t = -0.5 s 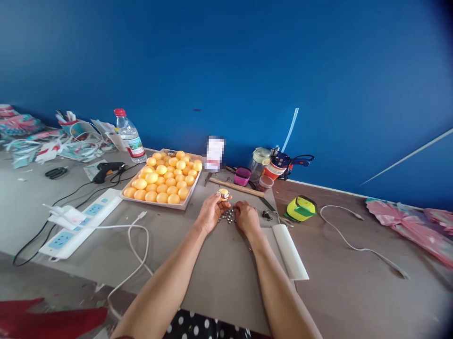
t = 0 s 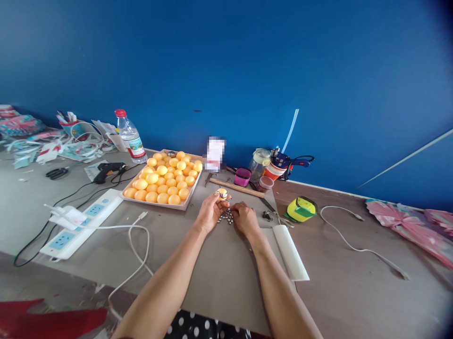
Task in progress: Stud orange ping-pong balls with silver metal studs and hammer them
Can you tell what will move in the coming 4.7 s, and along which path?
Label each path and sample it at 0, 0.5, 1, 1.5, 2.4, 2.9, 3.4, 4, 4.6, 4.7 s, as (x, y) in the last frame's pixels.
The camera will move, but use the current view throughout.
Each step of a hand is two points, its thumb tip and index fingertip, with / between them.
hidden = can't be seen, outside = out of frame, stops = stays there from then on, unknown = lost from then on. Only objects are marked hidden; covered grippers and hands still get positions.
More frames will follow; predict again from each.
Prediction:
left hand: (219, 193)/(224, 195) (221, 194)/(226, 196) (225, 197)/(229, 197) (226, 197)/(231, 199) (228, 198)/(230, 202) (230, 201)/(232, 199) (219, 195)/(221, 185) (229, 202)/(224, 190) (229, 206)/(224, 190) (230, 206)/(226, 193)
right hand: (235, 212)/(231, 212) (241, 198)/(242, 201) (234, 201)/(235, 203) (233, 202)/(233, 203) (233, 203)/(234, 202) (233, 202)/(236, 204) (242, 205)/(238, 203) (232, 211)/(229, 202) (228, 212)/(226, 202) (229, 212)/(227, 206)

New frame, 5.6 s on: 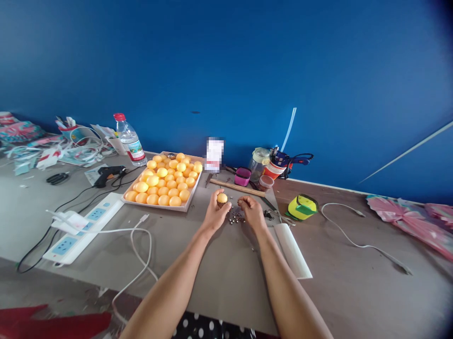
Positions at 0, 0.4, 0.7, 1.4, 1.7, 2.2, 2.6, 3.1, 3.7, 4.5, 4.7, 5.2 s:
left hand: (230, 204)/(224, 191) (227, 202)/(223, 189) (228, 203)/(224, 190) (232, 203)/(228, 192) (232, 204)/(229, 192) (232, 205)/(232, 194) (235, 207)/(232, 195) (228, 199)/(228, 192) (228, 199)/(227, 191) (231, 203)/(231, 193) stops

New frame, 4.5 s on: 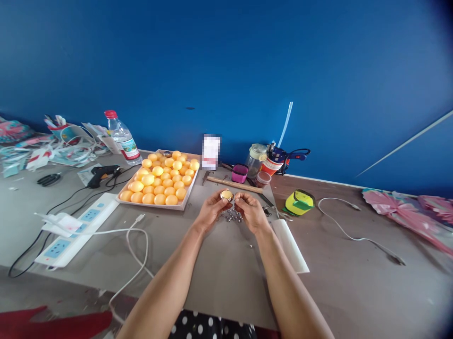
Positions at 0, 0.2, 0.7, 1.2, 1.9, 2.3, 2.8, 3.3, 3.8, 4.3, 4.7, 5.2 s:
left hand: (227, 200)/(228, 191) (228, 201)/(230, 192) (229, 202)/(230, 193) (231, 204)/(232, 195) (223, 197)/(225, 186) (226, 199)/(225, 187) (224, 197)/(223, 188) (223, 196)/(219, 186) (225, 198)/(222, 186) (226, 197)/(224, 190) stops
right hand: (235, 200)/(237, 199) (234, 200)/(236, 200) (234, 203)/(235, 203) (234, 204)/(237, 203) (237, 209)/(234, 205) (237, 206)/(234, 208) (233, 206)/(229, 206) (235, 208)/(231, 209) (238, 197)/(237, 195) (233, 200)/(232, 199) (232, 200)/(231, 199) (232, 201)/(234, 201)

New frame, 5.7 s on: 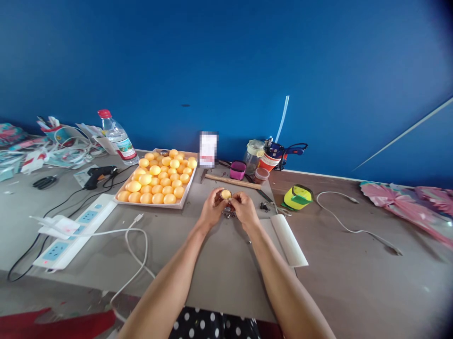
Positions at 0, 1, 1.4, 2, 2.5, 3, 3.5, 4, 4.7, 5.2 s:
left hand: (230, 200)/(224, 190) (227, 196)/(221, 189) (228, 197)/(221, 190) (227, 198)/(226, 188) (224, 195)/(222, 185) (223, 195)/(222, 185) (222, 195)/(221, 186) (221, 194)/(221, 185) (222, 195)/(221, 186) (225, 197)/(224, 187)
right hand: (229, 198)/(233, 200) (227, 207)/(225, 204) (228, 203)/(226, 205) (232, 200)/(226, 201) (232, 201)/(226, 200) (233, 202)/(228, 200) (233, 203)/(230, 199) (235, 202)/(230, 198) (233, 204)/(229, 202) (237, 196)/(237, 196)

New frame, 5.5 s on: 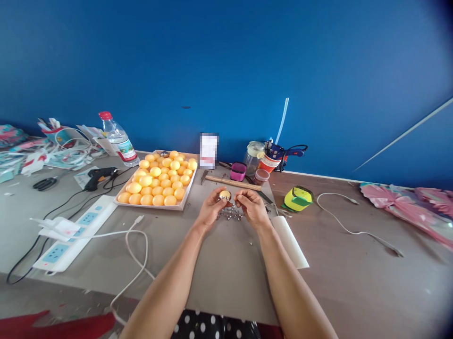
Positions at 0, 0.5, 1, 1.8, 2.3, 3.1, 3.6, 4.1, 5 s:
right hand: (238, 196)/(238, 196) (234, 200)/(234, 199) (233, 200)/(233, 201) (232, 199)/(236, 200) (234, 207)/(230, 201) (238, 198)/(238, 198) (234, 198)/(236, 196) (233, 199)/(234, 200) (232, 202)/(237, 201)

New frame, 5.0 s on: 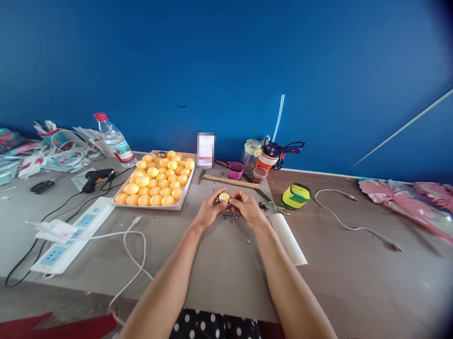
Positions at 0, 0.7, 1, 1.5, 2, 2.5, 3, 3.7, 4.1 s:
left hand: (228, 203)/(226, 190) (221, 196)/(220, 186) (222, 196)/(218, 186) (222, 197)/(219, 189) (225, 200)/(222, 190) (226, 200)/(223, 190) (226, 201)/(224, 191) (229, 203)/(226, 192) (223, 198)/(221, 187)
right hand: (229, 201)/(234, 200) (230, 205)/(227, 204) (226, 206)/(223, 205) (234, 193)/(231, 192) (235, 193)/(237, 193) (234, 195)/(234, 198) (230, 199)/(231, 198) (229, 199)/(234, 199) (232, 207)/(228, 200)

